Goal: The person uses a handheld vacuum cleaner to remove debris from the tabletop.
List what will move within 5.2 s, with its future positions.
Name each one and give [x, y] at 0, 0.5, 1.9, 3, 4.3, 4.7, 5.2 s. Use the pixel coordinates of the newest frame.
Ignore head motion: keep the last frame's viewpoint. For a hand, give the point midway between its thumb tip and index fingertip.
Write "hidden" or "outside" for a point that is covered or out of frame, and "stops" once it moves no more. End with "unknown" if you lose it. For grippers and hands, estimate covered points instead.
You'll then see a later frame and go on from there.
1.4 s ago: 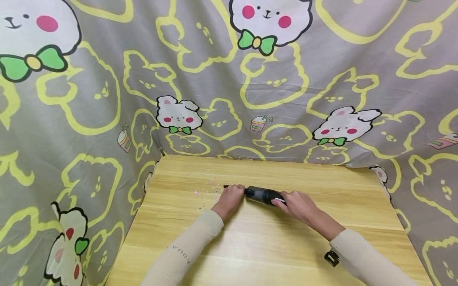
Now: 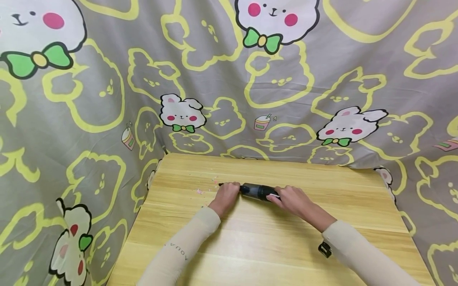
black handheld vacuum cleaner: [260, 192] [259, 191] [253, 186] [251, 181] [250, 176] [248, 176] [242, 177]
left hand: [234, 188] [233, 188] [228, 184] [226, 178] [227, 172] [225, 173] [219, 175]
right hand: [274, 199] [271, 196] [265, 192] [261, 187] [259, 183] [257, 183] [251, 183]

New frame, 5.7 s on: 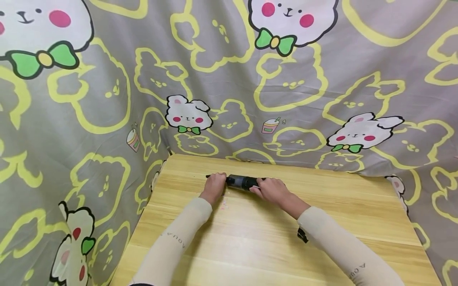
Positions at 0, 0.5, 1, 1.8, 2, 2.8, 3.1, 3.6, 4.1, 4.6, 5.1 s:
black handheld vacuum cleaner: [246, 183] [244, 185] [244, 187] [234, 185] [233, 184] [230, 177] [228, 178] [218, 175] [210, 177] [210, 180] [212, 185]
left hand: [222, 181] [220, 184] [219, 186] [209, 185] [207, 184] [208, 179] [207, 180] [202, 184] [196, 188] [195, 192] [196, 199]
right hand: [256, 190] [255, 191] [255, 191] [244, 190] [242, 189] [240, 182] [239, 181] [228, 172] [215, 168] [214, 169] [217, 174]

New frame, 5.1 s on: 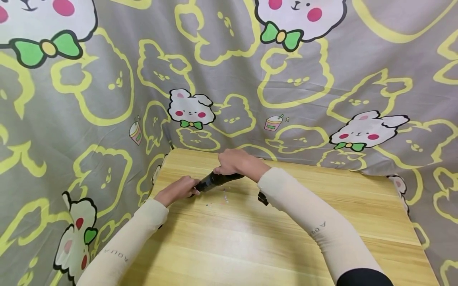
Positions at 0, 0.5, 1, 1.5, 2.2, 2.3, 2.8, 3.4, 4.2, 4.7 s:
black handheld vacuum cleaner: [214, 180] [211, 184] [217, 187] [224, 189] [232, 187] [233, 187] [239, 186] [247, 184] [254, 185] [256, 181]
left hand: [197, 194] [196, 200] [201, 203] [207, 206] [215, 203] [216, 203] [222, 202] [229, 201] [236, 200] [238, 197]
right hand: [219, 170] [216, 173] [222, 177] [229, 180] [238, 178] [239, 177] [246, 178] [254, 176] [264, 177] [267, 175]

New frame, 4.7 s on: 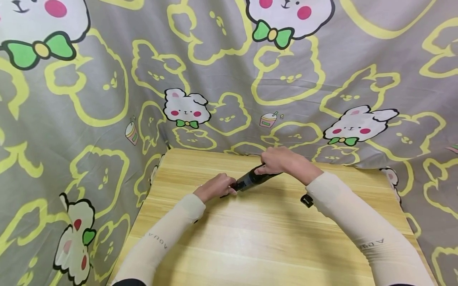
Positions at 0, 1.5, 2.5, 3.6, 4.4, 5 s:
black handheld vacuum cleaner: [252, 178] [259, 173] [258, 176] [254, 179] [261, 185] [258, 191]
left hand: [235, 194] [240, 186] [234, 183] [229, 184] [235, 192] [232, 197]
right hand: [263, 172] [271, 170] [269, 173] [265, 175] [273, 181] [270, 189]

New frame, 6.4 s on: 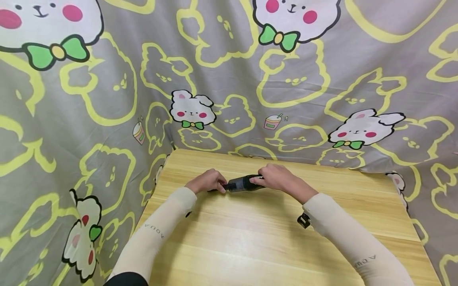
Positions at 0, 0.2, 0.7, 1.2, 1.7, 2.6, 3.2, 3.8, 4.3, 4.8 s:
black handheld vacuum cleaner: [248, 184] [246, 183] [240, 180] [236, 179] [237, 175] [245, 181] [244, 186] [239, 188] [233, 190] [242, 186]
left hand: [227, 190] [226, 188] [221, 186] [216, 184] [218, 180] [226, 185] [222, 191] [215, 193] [210, 194] [215, 188]
right hand: [258, 183] [256, 182] [251, 180] [245, 179] [246, 175] [256, 178] [255, 183] [247, 185] [243, 187] [256, 185]

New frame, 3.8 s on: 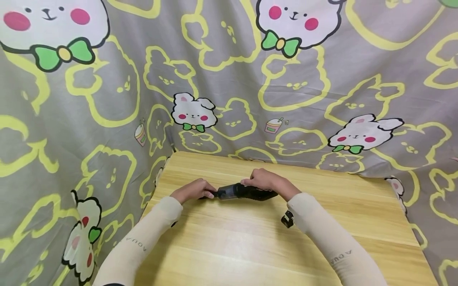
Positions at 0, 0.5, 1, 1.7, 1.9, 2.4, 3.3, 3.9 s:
black handheld vacuum cleaner: [239, 191] [234, 192] [243, 189] [261, 192] [267, 195] [276, 201] [282, 195] [284, 195]
left hand: [216, 195] [210, 196] [215, 190] [227, 188] [232, 190] [240, 194] [248, 191] [253, 192]
right hand: [248, 188] [243, 190] [256, 187] [280, 192] [285, 195] [293, 203] [301, 195] [303, 193]

